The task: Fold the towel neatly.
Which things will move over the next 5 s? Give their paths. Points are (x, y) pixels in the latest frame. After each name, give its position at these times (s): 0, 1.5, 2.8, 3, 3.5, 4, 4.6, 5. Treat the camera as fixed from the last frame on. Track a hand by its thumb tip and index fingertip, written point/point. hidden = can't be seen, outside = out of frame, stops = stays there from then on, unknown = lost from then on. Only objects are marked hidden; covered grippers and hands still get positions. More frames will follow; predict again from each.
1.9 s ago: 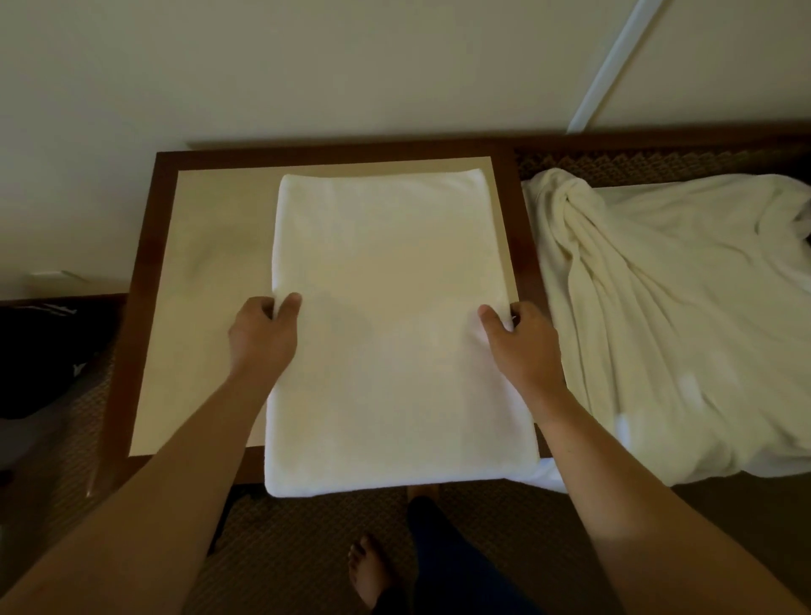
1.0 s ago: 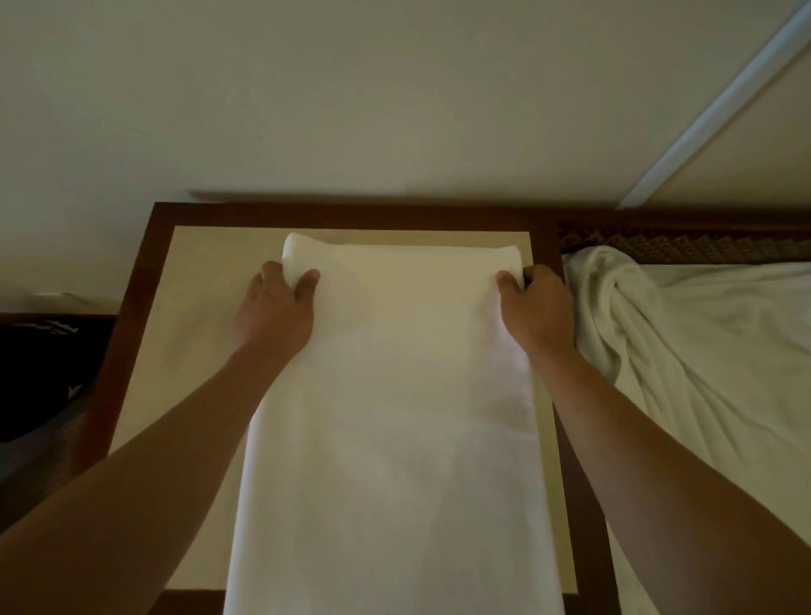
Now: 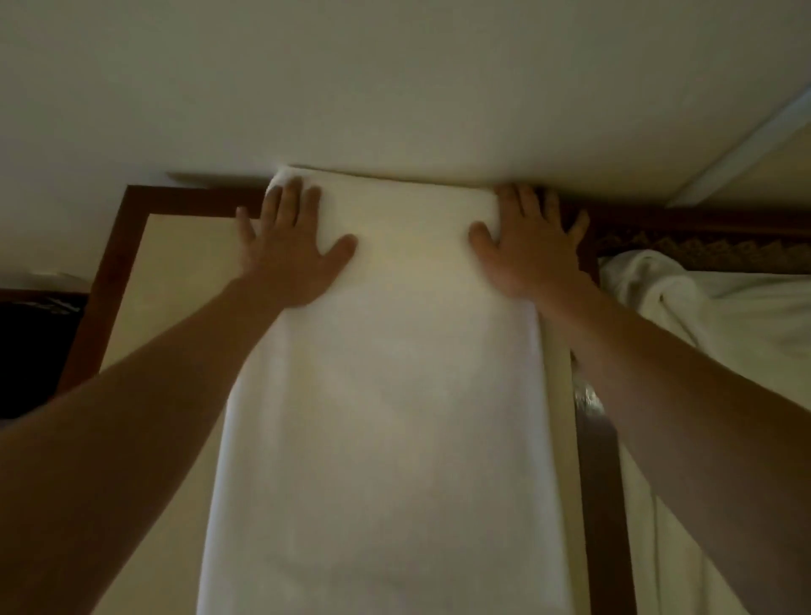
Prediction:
white towel with gold hotel lettering: (395, 425) (373, 580) (366, 609) outside outside (373, 447) (383, 383) (382, 391)
left hand: (350, 238)/(311, 192) outside outside outside outside (231, 446)/(230, 441) (227, 344)/(232, 351) (232, 426)/(221, 421)
right hand: (477, 227)/(502, 192) outside outside outside outside (516, 463)/(530, 467) (511, 359)/(525, 371) (521, 424)/(547, 414)

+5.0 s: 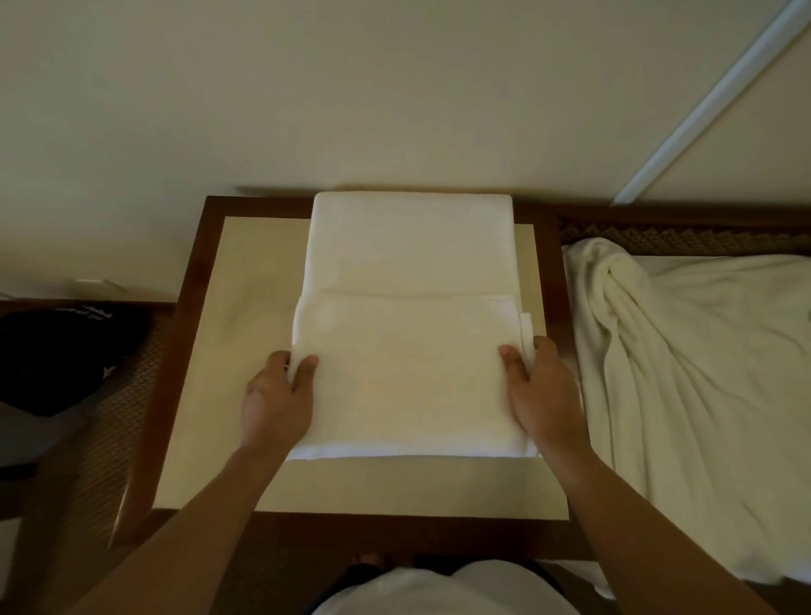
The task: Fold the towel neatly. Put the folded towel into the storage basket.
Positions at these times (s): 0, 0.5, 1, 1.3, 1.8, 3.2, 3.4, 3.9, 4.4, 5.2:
white towel with gold hotel lettering: (412, 330) (408, 328) (405, 332) (405, 334) (405, 420) (396, 362) (390, 400) (386, 420) (387, 463) outside
left hand: (308, 356)/(292, 360) (380, 359)/(381, 320) (344, 451)/(331, 400) (300, 442)/(311, 402) (247, 403)/(241, 367) (340, 417)/(339, 411) (320, 414)/(308, 396) (336, 402)/(317, 403) (334, 432)/(313, 421) outside
right hand: (510, 345)/(528, 344) (431, 360)/(442, 314) (483, 454)/(487, 393) (510, 449)/(506, 403) (568, 438)/(571, 403) (488, 336)/(517, 317) (467, 420)/(496, 420) (416, 407)/(435, 413) (431, 452)/(432, 446) outside

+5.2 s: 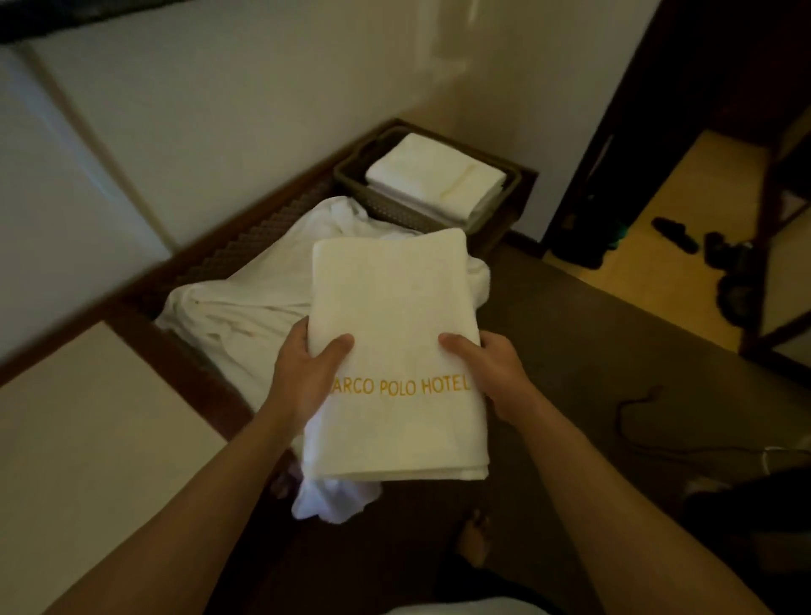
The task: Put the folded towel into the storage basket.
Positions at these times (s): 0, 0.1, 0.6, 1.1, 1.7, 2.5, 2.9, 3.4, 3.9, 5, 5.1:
white towel with gold hotel lettering: (395, 355) (447, 333) (621, 293) (633, 225) (508, 165) (441, 170) (431, 152) (438, 169) (433, 179) (428, 187) (428, 186)
left hand: (346, 334)/(329, 319) (409, 307)/(393, 291) (610, 252)/(593, 240) (624, 186)/(608, 180) (498, 138)/(482, 140) (449, 157)/(436, 181) (437, 139)/(428, 152) (460, 176)/(447, 191) (415, 151)/(410, 168) (410, 152)/(385, 161) (408, 149)/(379, 158)
right hand: (442, 337)/(444, 339) (501, 317)/(501, 319) (696, 279)/(690, 282) (697, 195)/(695, 200) (544, 123)/(544, 130) (477, 140)/(472, 148) (463, 120)/(460, 124) (492, 154)/(487, 165) (443, 117)/(442, 140) (413, 101)/(409, 117) (420, 115)/(418, 125)

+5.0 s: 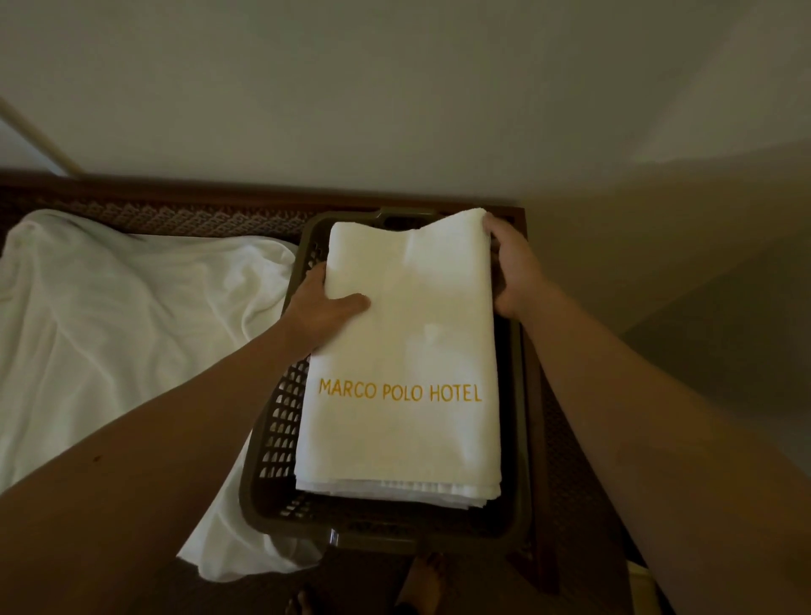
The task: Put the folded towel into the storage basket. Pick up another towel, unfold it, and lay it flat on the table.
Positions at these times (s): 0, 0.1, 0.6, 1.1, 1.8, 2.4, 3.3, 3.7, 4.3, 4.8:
plain white towel: (127, 336) (127, 336) (127, 336) (127, 336) (127, 336) (127, 336) (78, 386) outside outside outside
left hand: (369, 296)/(341, 270) (365, 290)/(327, 260) (354, 381)/(321, 362) (307, 396)/(289, 375) (124, 391)/(134, 367) (171, 270)/(185, 245) (86, 298)/(109, 295) outside outside outside
right hand: (479, 219)/(469, 234) (472, 250)/(483, 257) (459, 372)/(480, 370) (436, 418)/(467, 364) (179, 404)/(182, 368) (178, 400)/(202, 353) (123, 373)/(145, 315) outside outside outside

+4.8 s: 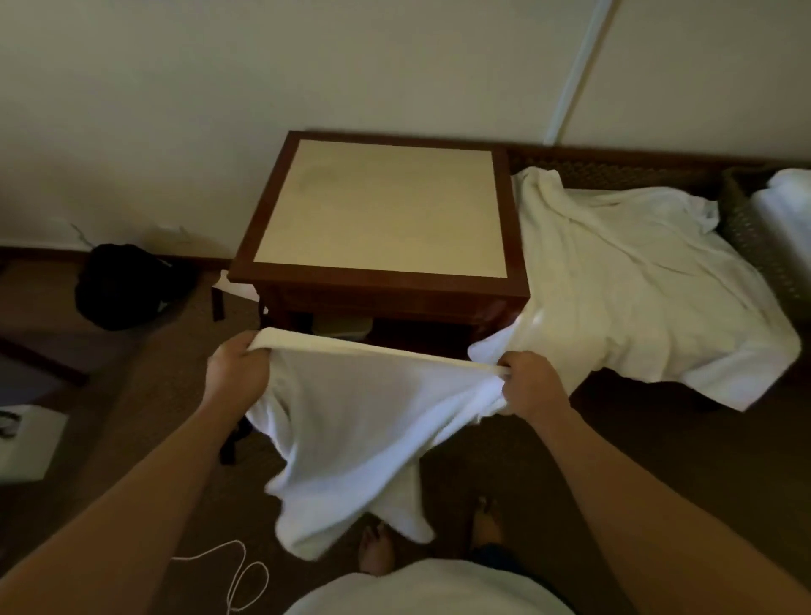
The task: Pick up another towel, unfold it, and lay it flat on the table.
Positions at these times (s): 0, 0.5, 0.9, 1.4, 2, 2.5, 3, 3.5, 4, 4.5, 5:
plain white towel: (361, 425) (346, 420) (391, 382) (388, 434) (345, 443) (406, 415) (384, 455) (391, 452) (393, 441) (394, 442) (406, 432)
left hand: (258, 345)/(275, 335) (311, 375)/(310, 390) (359, 411)/(358, 397) (394, 362)/(390, 376) (344, 347)/(352, 365) (329, 396)/(338, 398) (386, 374)/(398, 369) (397, 383)/(396, 382) (386, 366)/(392, 377) (389, 374)/(391, 370) (403, 376)/(412, 375)
right hand: (510, 376)/(503, 370) (376, 383)/(390, 339) (400, 305)/(374, 292) (375, 378)/(371, 374) (350, 408)/(363, 345) (418, 348)/(409, 333) (412, 377)/(422, 349) (413, 378)/(409, 366) (396, 380)/(390, 363) (398, 373)/(390, 360) (427, 350)/(416, 350)

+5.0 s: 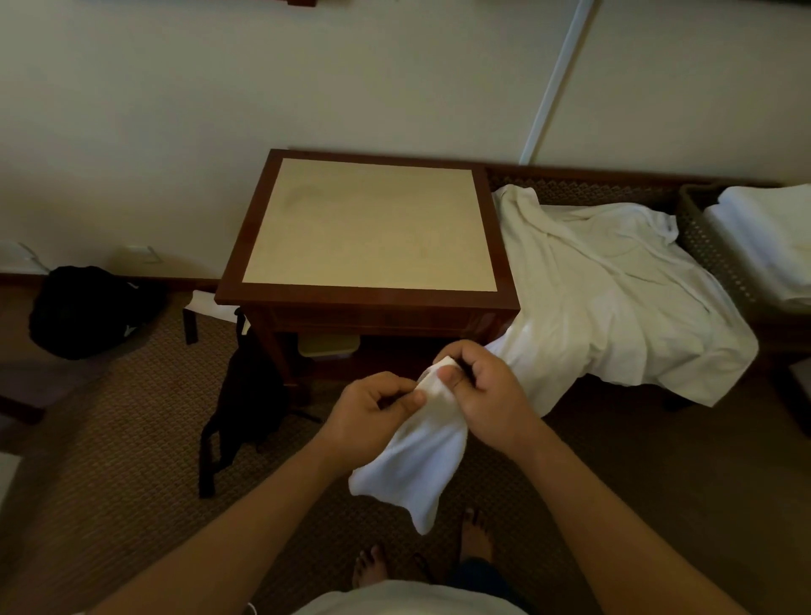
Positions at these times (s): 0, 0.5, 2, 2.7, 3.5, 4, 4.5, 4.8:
plain white towel: (416, 450) (444, 434) (422, 406) (396, 431) (462, 425) (445, 434) (449, 452) (445, 449)
left hand: (417, 393)/(426, 392) (429, 386)/(430, 396) (330, 396)/(337, 388) (436, 363)/(448, 350) (342, 409)/(338, 396) (382, 399)/(388, 369) (440, 409)/(437, 407) (424, 392)/(428, 396)
right hand: (442, 366)/(432, 367) (452, 355)/(444, 352) (471, 312)/(463, 301) (413, 375)/(417, 365) (483, 376)/(492, 387) (488, 394)/(498, 404) (476, 404)/(481, 412) (467, 396)/(472, 402)

